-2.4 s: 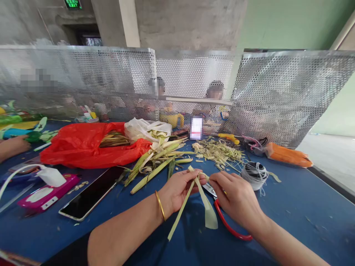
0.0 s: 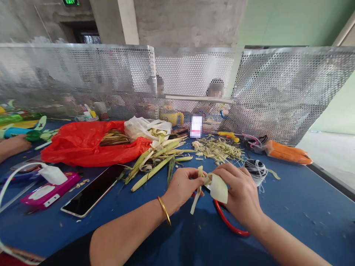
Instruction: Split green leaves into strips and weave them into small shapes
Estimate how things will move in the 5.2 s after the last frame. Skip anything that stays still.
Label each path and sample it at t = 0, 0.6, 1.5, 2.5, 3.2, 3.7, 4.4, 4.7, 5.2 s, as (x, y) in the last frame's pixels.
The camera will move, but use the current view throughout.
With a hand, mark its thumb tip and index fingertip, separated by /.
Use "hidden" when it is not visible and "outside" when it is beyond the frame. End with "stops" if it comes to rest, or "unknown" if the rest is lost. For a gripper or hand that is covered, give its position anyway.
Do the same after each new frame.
pale green woven leaf strips: (206, 181) (207, 182) (206, 182) (197, 175) (198, 175) (199, 175) (203, 179) (203, 181) (204, 182)
left hand: (207, 180)/(209, 179) (216, 183)/(211, 184) (215, 180)/(212, 184) (203, 171)/(202, 173) (204, 170)/(201, 174) (202, 170)/(199, 175) (208, 175)/(202, 182) (209, 177)/(203, 179) (209, 180)/(201, 179)
right hand: (214, 180)/(211, 180) (209, 175)/(209, 184) (214, 170)/(216, 180) (204, 186)/(201, 181) (217, 177)/(213, 183) (219, 181)/(219, 183) (226, 168)/(225, 161) (223, 165)/(216, 163) (210, 174)/(214, 186)

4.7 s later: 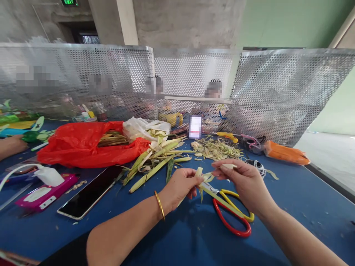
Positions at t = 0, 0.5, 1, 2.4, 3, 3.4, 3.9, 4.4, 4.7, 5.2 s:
left hand: (208, 177)/(201, 180) (207, 181)/(199, 180) (210, 182)/(202, 182) (210, 186)/(204, 181) (212, 184)/(207, 187) (210, 183)/(203, 179) (212, 184)/(205, 185) (211, 187)/(206, 187) (210, 187)/(207, 188) (210, 188)/(205, 181)
right hand: (221, 166)/(214, 164) (209, 175)/(212, 187) (210, 180)/(214, 189) (209, 176)/(208, 180) (208, 178)/(207, 180) (208, 177)/(208, 179) (208, 179)/(209, 179) (206, 180)/(207, 183) (208, 182)/(207, 184) (208, 182)/(208, 185)

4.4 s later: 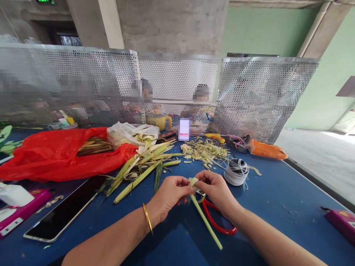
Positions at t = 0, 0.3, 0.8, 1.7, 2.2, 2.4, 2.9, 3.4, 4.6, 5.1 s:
pale green woven leaf strips: (193, 186) (193, 187) (193, 187) (193, 188) (197, 196) (198, 200) (200, 200) (200, 201) (197, 192) (192, 186)
left hand: (198, 188)/(194, 188) (197, 189)/(194, 189) (197, 189)/(193, 183) (195, 188)/(193, 181) (200, 197)/(197, 196) (200, 203)/(197, 194) (201, 204)/(200, 196) (202, 208)/(208, 210) (203, 197)/(204, 202) (198, 187)/(193, 193)
right hand: (193, 182)/(194, 184) (195, 183)/(195, 186) (196, 183)/(196, 187) (198, 182)/(201, 183) (195, 181)/(201, 187) (195, 190)/(200, 196) (197, 183)/(199, 188) (195, 183)/(197, 189) (213, 156)/(210, 158) (199, 182)/(198, 186)

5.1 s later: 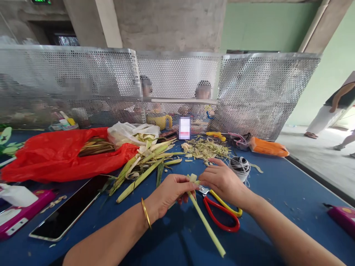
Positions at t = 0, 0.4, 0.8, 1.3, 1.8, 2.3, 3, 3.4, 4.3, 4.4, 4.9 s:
pale green woven leaf strips: (194, 185) (193, 184) (189, 179) (189, 181) (189, 177) (191, 182) (195, 186) (196, 189) (196, 191) (196, 191) (194, 183)
left hand: (200, 185)/(195, 192) (199, 183)/(194, 189) (198, 181)/(194, 186) (199, 177)/(195, 181) (195, 173)/(192, 177) (200, 181)/(194, 182) (200, 187)/(196, 194) (207, 195)/(204, 203) (202, 185)/(200, 194) (204, 188)/(199, 197) (197, 177)/(199, 185)
right hand: (201, 181)/(200, 185) (206, 169)/(203, 168) (188, 200)/(188, 200) (185, 217)/(191, 223) (198, 177)/(200, 182) (197, 175)/(199, 185) (200, 172)/(210, 188) (190, 184)/(194, 190) (198, 177)/(200, 185) (198, 178)/(202, 187) (207, 169)/(201, 166)

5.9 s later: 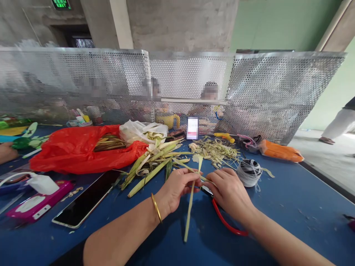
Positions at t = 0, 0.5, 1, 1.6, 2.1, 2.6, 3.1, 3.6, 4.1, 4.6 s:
pale green woven leaf strips: (198, 177) (200, 181) (199, 180) (204, 187) (202, 184) (202, 188) (200, 181) (202, 184) (204, 189) (209, 180)
left hand: (203, 175)/(201, 175) (203, 178)/(199, 178) (200, 173)/(199, 173) (206, 183)/(205, 186) (202, 177)/(201, 181) (208, 185)/(203, 186) (204, 177)/(200, 180) (204, 179)/(202, 183) (208, 194)/(208, 182) (208, 178)/(205, 188)
right hand: (204, 181)/(206, 183) (204, 187)/(214, 198) (203, 183)/(208, 196) (208, 173)/(212, 181) (203, 188)/(211, 198) (206, 181)/(206, 188) (202, 196)/(194, 192) (206, 181)/(203, 175) (200, 185)/(206, 193) (208, 173)/(213, 183)

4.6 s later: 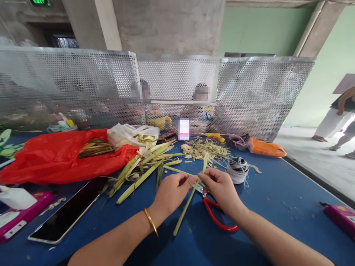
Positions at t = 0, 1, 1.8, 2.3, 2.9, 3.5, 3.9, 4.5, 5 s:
pale green woven leaf strips: (198, 180) (190, 181) (192, 182) (197, 189) (190, 183) (189, 178) (190, 180) (196, 181) (185, 177)
left hand: (197, 178)/(195, 188) (191, 176)/(190, 179) (197, 179)/(196, 181) (201, 184)/(203, 193) (191, 178)/(197, 183) (194, 179)/(197, 177) (198, 182)/(198, 181) (198, 180)/(199, 180) (189, 173)/(187, 173)
right hand: (198, 173)/(203, 182) (194, 188)/(199, 198) (192, 186)/(199, 194) (206, 167)/(204, 171) (200, 191)/(198, 195) (193, 195)/(193, 199) (185, 210)/(179, 206) (197, 174)/(199, 180) (195, 188)/(185, 184)

